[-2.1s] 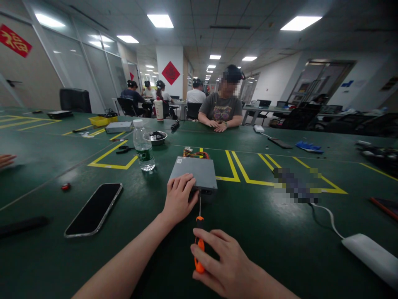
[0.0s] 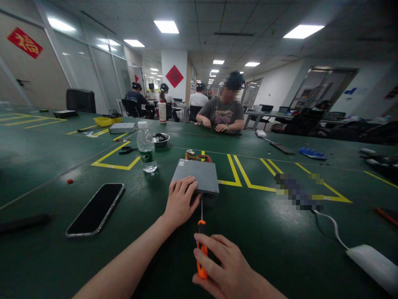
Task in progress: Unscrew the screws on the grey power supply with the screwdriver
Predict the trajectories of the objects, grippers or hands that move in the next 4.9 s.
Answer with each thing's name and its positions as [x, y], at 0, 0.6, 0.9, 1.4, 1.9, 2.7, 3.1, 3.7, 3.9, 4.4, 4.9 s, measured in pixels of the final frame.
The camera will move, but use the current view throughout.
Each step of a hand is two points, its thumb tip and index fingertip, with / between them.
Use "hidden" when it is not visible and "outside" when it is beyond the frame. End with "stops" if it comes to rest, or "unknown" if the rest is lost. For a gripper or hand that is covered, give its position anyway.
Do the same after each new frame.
orange and black screwdriver: [202, 237] [200, 236] [204, 235] [208, 236] [229, 238] [218, 238] stops
right hand: [198, 278]/[195, 256] [197, 276]/[195, 254] [202, 276]/[199, 252] [205, 273]/[205, 258] [231, 262]/[229, 254] [215, 271]/[217, 260] [218, 275]/[214, 258] [217, 283]/[215, 254] [218, 277]/[207, 258] [218, 274]/[210, 258] [217, 277]/[211, 257]

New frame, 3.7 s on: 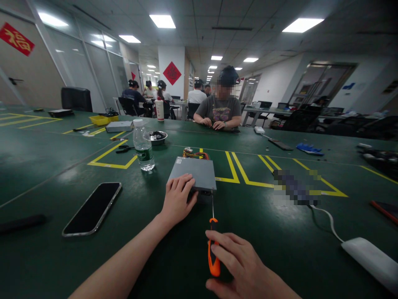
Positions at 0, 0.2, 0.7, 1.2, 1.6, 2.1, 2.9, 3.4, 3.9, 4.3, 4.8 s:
orange and black screwdriver: [213, 234] [212, 233] [213, 234] [213, 235] [214, 235] [215, 238] [214, 237] [217, 237] [207, 236] [205, 235] [202, 235]
right hand: [214, 279]/[212, 250] [213, 273]/[203, 254] [214, 270]/[206, 254] [213, 273]/[208, 253] [218, 272]/[207, 256] [214, 275]/[215, 257] [210, 276]/[209, 257] [214, 276]/[215, 253] [206, 278]/[203, 254] [202, 277]/[202, 253] [201, 274]/[200, 257]

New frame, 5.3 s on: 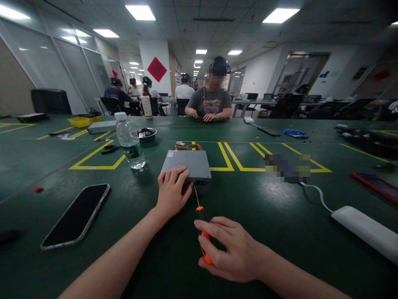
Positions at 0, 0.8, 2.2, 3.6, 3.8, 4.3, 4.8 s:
right hand: [204, 260]/[202, 245] [202, 272]/[198, 241] [200, 264]/[190, 246] [196, 266]/[198, 250] [195, 266]/[189, 244] [196, 263]/[189, 243] [200, 264]/[197, 246]

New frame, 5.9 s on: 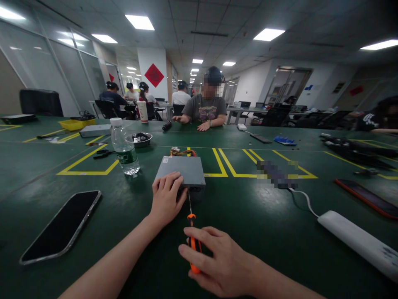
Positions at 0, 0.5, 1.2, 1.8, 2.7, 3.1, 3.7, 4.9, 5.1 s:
orange and black screwdriver: [193, 230] [191, 232] [213, 227] [209, 230] [207, 229] [207, 229] [206, 229] [204, 230] [204, 231]
right hand: [195, 273]/[185, 250] [190, 278]/[186, 251] [219, 261]/[212, 246] [212, 265]/[205, 250] [209, 277]/[202, 244] [208, 278]/[206, 247] [210, 270]/[200, 247] [197, 271]/[193, 247] [199, 266]/[193, 249]

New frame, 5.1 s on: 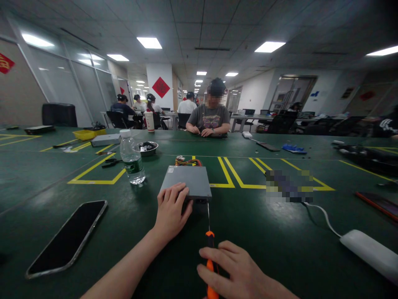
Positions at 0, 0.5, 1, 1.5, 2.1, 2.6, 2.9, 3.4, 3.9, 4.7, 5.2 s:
orange and black screwdriver: [211, 249] [211, 249] [212, 248] [210, 249] [207, 248] [208, 247] [213, 248] [210, 249] [207, 248] [208, 253] [201, 247]
right hand: [206, 291]/[199, 270] [204, 294]/[200, 272] outside/[204, 267] [207, 286]/[199, 268] [209, 281]/[199, 266] [209, 280]/[198, 269] outside/[216, 276] outside/[207, 266] outside/[199, 271] outside/[206, 275] [206, 294]/[199, 267]

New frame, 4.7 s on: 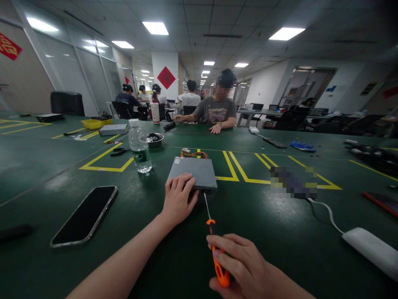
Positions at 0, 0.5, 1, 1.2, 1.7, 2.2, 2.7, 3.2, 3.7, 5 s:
orange and black screwdriver: [215, 238] [207, 232] [202, 233] [204, 233] [204, 232] [200, 234] [202, 233] stops
right hand: [218, 281]/[212, 256] [212, 272]/[206, 249] [204, 277]/[198, 256] [204, 279]/[204, 255] [204, 279]/[200, 250] [201, 281]/[195, 253] [203, 277]/[194, 253] [204, 271]/[195, 256] [206, 277]/[200, 258] [205, 273]/[197, 257]

